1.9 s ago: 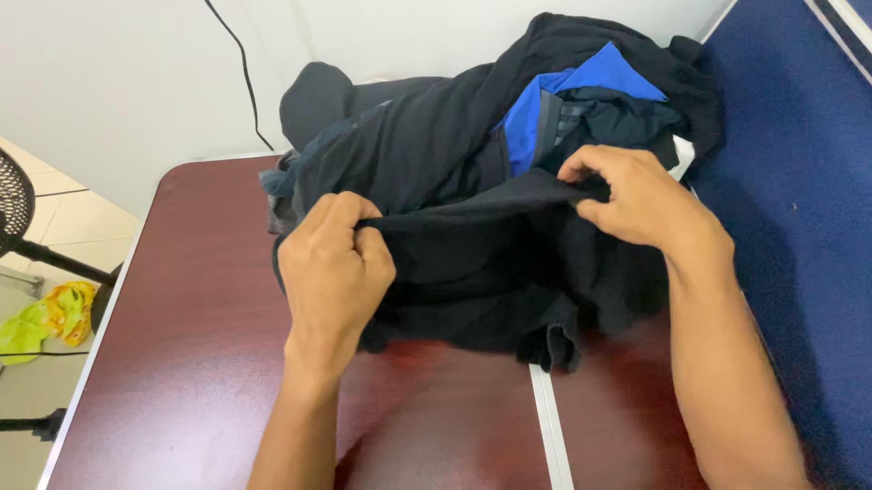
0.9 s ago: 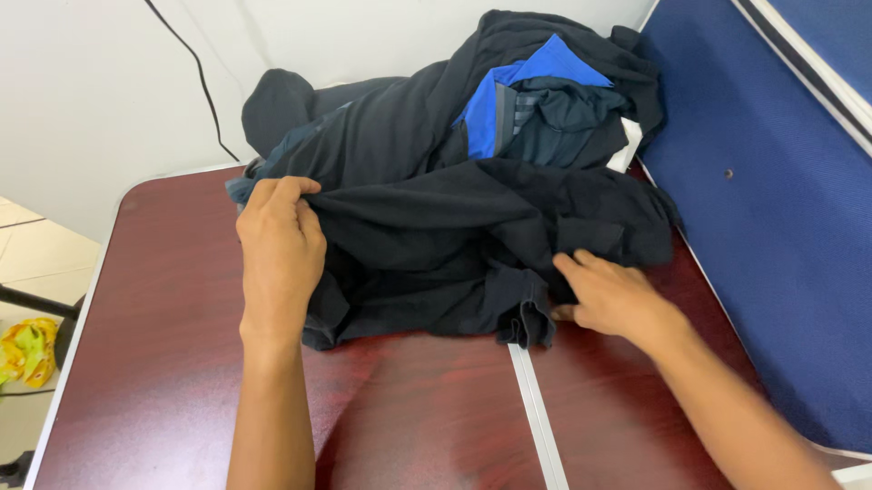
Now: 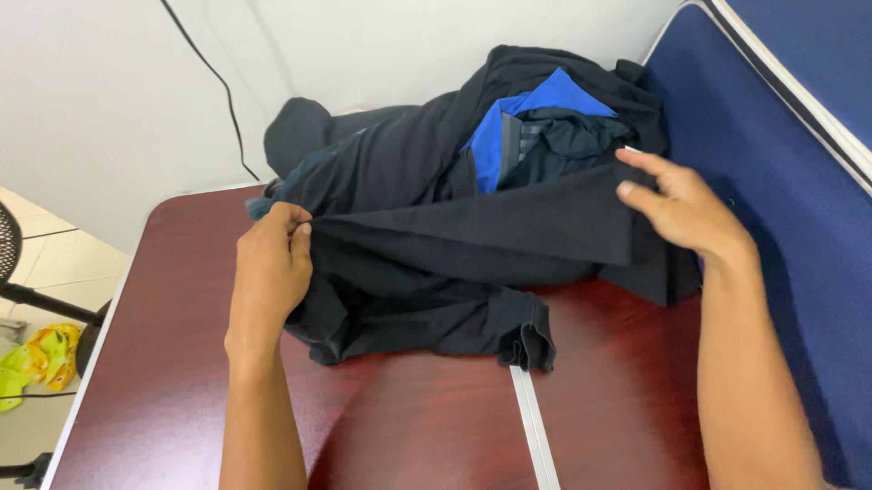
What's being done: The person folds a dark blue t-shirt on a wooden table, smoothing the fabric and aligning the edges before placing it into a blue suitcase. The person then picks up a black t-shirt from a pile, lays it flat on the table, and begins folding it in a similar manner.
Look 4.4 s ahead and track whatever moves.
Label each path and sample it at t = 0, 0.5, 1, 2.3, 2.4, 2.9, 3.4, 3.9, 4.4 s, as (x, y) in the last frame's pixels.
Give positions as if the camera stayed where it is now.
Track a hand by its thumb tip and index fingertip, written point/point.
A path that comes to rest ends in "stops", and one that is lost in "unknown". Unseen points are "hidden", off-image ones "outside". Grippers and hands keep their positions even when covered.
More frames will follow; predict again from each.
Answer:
black t-shirt: (463, 259) (457, 269) (489, 247) (454, 290) (467, 301) (471, 347) (474, 351) (479, 364) (472, 360)
left hand: (304, 225)/(304, 219) (330, 263)/(315, 235) (290, 227)/(284, 211) outside (52, 62)/(47, 65) (243, 150)/(238, 157) (342, 259)/(319, 228) (312, 292)/(310, 288) (262, 307)/(269, 301)
right hand: (618, 188)/(619, 157) (575, 257)/(571, 231) (807, 119)/(811, 117) (850, 56)/(848, 60) (837, 57)/(838, 60) (662, 135)/(677, 131) (541, 247)/(566, 209) (508, 301)/(526, 251) (505, 302)/(523, 252)

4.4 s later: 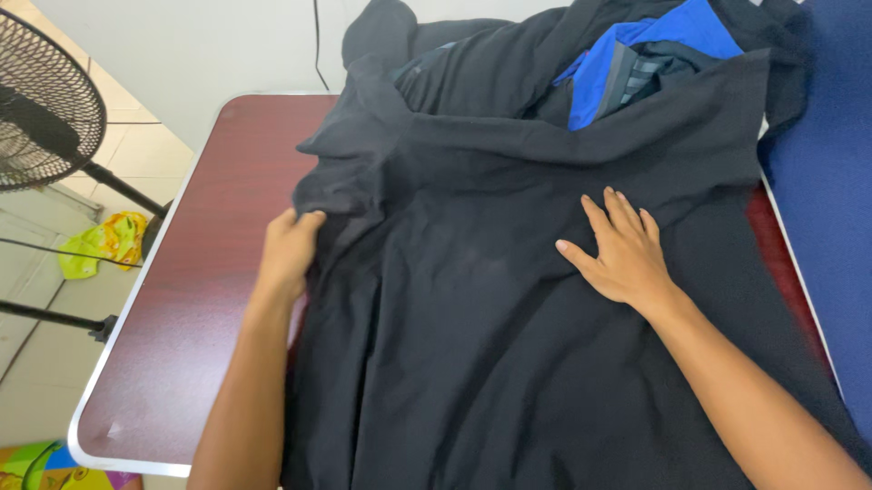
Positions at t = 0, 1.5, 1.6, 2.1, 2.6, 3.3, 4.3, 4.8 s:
black t-shirt: (518, 299) (517, 309) (512, 308) (505, 310) (515, 299) (516, 307) (508, 329) (503, 321)
left hand: (317, 214)/(323, 210) (268, 245)/(231, 245) (284, 283)/(241, 281) (245, 323)/(216, 322) (375, 287)/(324, 241) (373, 269)/(345, 231) (447, 269)/(407, 219) (417, 313)/(390, 259)
right hand: (563, 246)/(589, 199) (565, 247)/(590, 201) (566, 247)/(590, 201) (569, 250)/(594, 203) (624, 244)/(651, 205) (659, 251)/(716, 218) (556, 265)/(592, 214) (651, 301)/(695, 254)

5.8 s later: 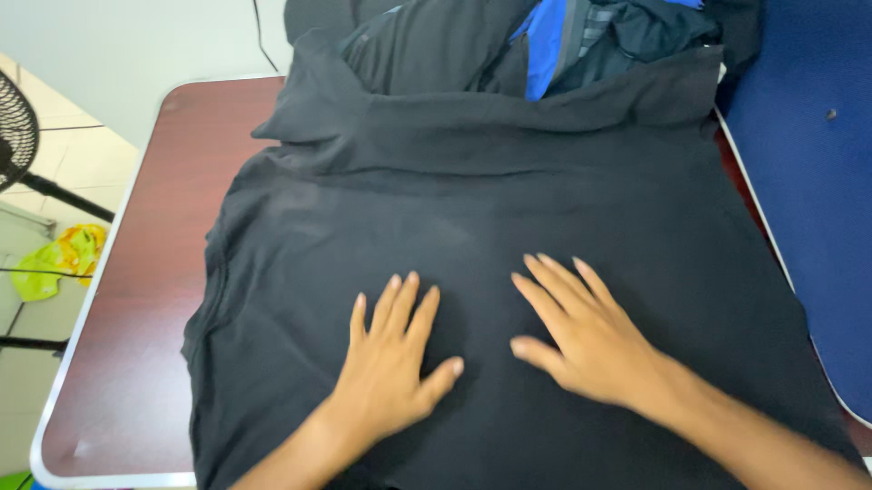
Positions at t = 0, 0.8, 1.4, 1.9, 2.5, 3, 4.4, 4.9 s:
black t-shirt: (490, 293) (470, 281) (485, 272) (468, 274) (465, 277) (453, 281) (510, 281) (522, 290)
left hand: (454, 364)/(430, 289) (363, 200)/(335, 177) (368, 195)/(336, 178) (366, 193)/(321, 176) (310, 196)/(279, 175) (294, 195)/(256, 178) (224, 49)/(221, 34) (205, 62)/(206, 43)
right hand: (517, 344)/(521, 277) (448, 189)/(457, 166) (294, 81)/(301, 47) (304, 27)/(301, 18) (276, 24)/(289, 3) (212, 28)/(203, 16) (767, 53)/(767, 44) (836, 79)/(837, 71)

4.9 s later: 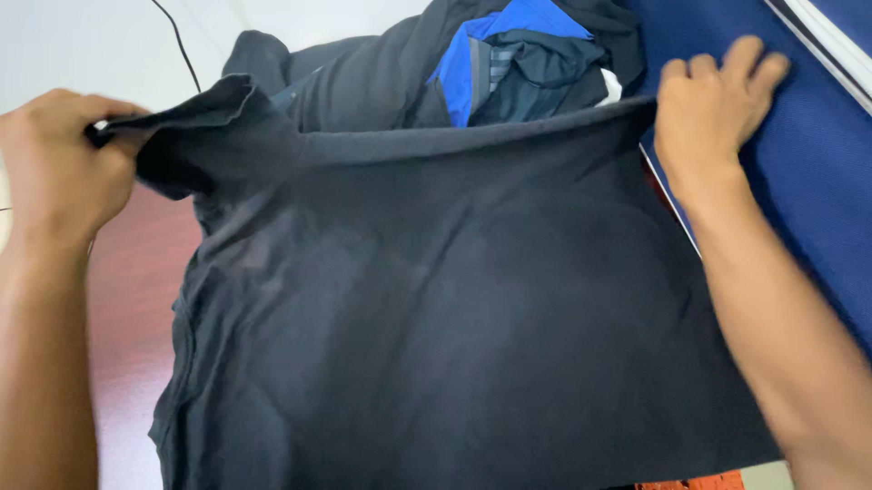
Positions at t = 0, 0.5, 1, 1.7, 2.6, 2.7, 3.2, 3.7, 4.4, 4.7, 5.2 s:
black t-shirt: (456, 306) (459, 362) (459, 350) (454, 327) (447, 334) (447, 337) (458, 332) (459, 330) (442, 332) stops
left hand: (137, 138)/(136, 122) (188, 472)/(218, 419) (262, 276)/(243, 263) (274, 266)/(261, 238) (166, 280)/(172, 271) (168, 281)/(175, 271) (189, 290)/(174, 276) (178, 301)/(150, 293) (192, 267)/(187, 284) (157, 312)/(165, 329) (161, 293)/(170, 269)
right hand: (690, 95)/(690, 88) (684, 256)/(683, 257) (567, 213)/(581, 185) (510, 193)/(541, 147) (523, 196)/(550, 150) (524, 195)/(550, 149) (528, 190)/(554, 148) (536, 189)/(558, 147) (361, 278)/(342, 240) (356, 278)/(337, 242) (353, 279)/(336, 243)

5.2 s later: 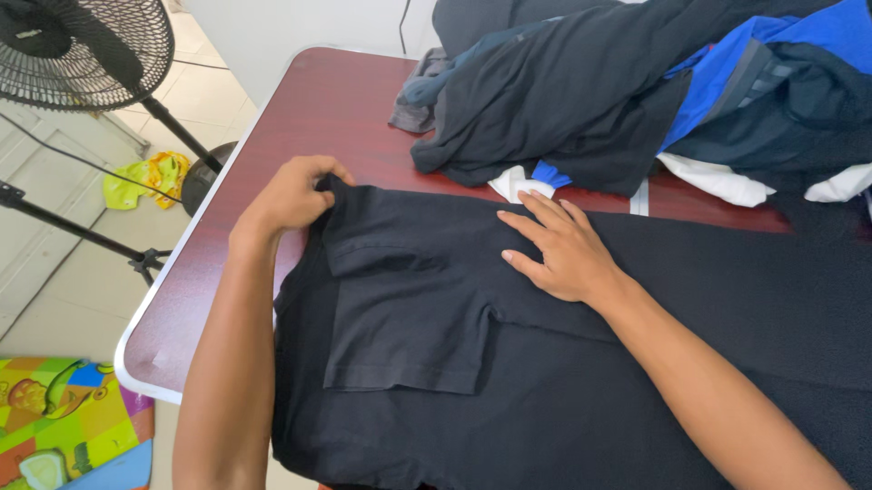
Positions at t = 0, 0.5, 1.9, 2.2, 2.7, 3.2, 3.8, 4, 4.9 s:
black t-shirt: (572, 347) (568, 352) (548, 335) (552, 341) (570, 364) (559, 326) (572, 311) (572, 311) (591, 310)
left hand: (322, 194)/(338, 175) (329, 196)/(331, 193) (333, 195)/(334, 190) (331, 192)/(333, 187) (355, 197)/(352, 193) (432, 211)/(371, 168) (399, 192)/(372, 154) (350, 176)/(328, 139) (370, 344)/(384, 328)
right hand: (506, 258)/(502, 214) (494, 284)/(494, 237) (418, 401)/(424, 393) (371, 422)/(355, 336) (607, 280)/(618, 250) (717, 235)/(813, 233) (722, 220)/(817, 216) (726, 222)/(813, 225) (504, 326)/(498, 321)

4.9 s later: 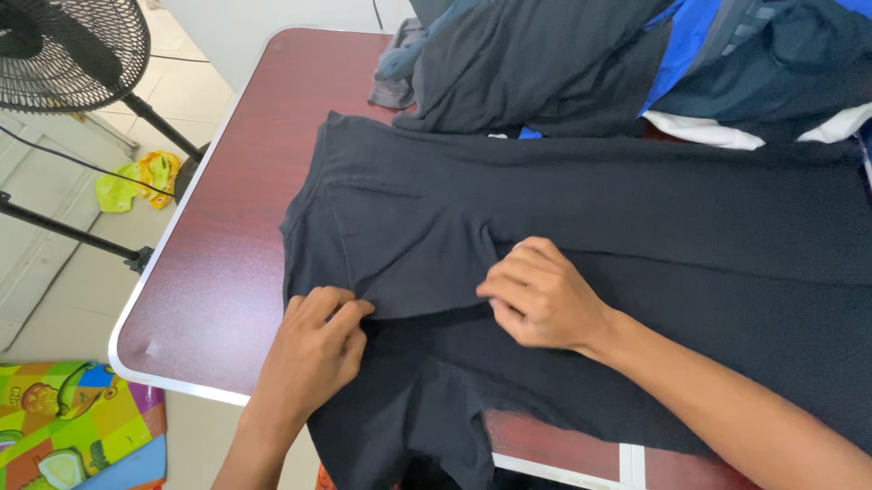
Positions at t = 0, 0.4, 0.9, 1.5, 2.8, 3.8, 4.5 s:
black t-shirt: (579, 272) (574, 275) (564, 277) (570, 290) (544, 276) (566, 304) (553, 318)
left hand: (358, 328)/(370, 311) (359, 342)/(360, 322) (306, 303)/(283, 294) (418, 405)/(394, 359) (368, 482)/(373, 449) (443, 349)/(424, 280) (435, 262)/(414, 220)
right hand: (493, 297)/(486, 293) (500, 325)/(496, 320) (492, 330)/(480, 301) (472, 425)/(446, 384) (549, 489)/(535, 460) (708, 394)/(756, 324) (775, 254)/(796, 221)

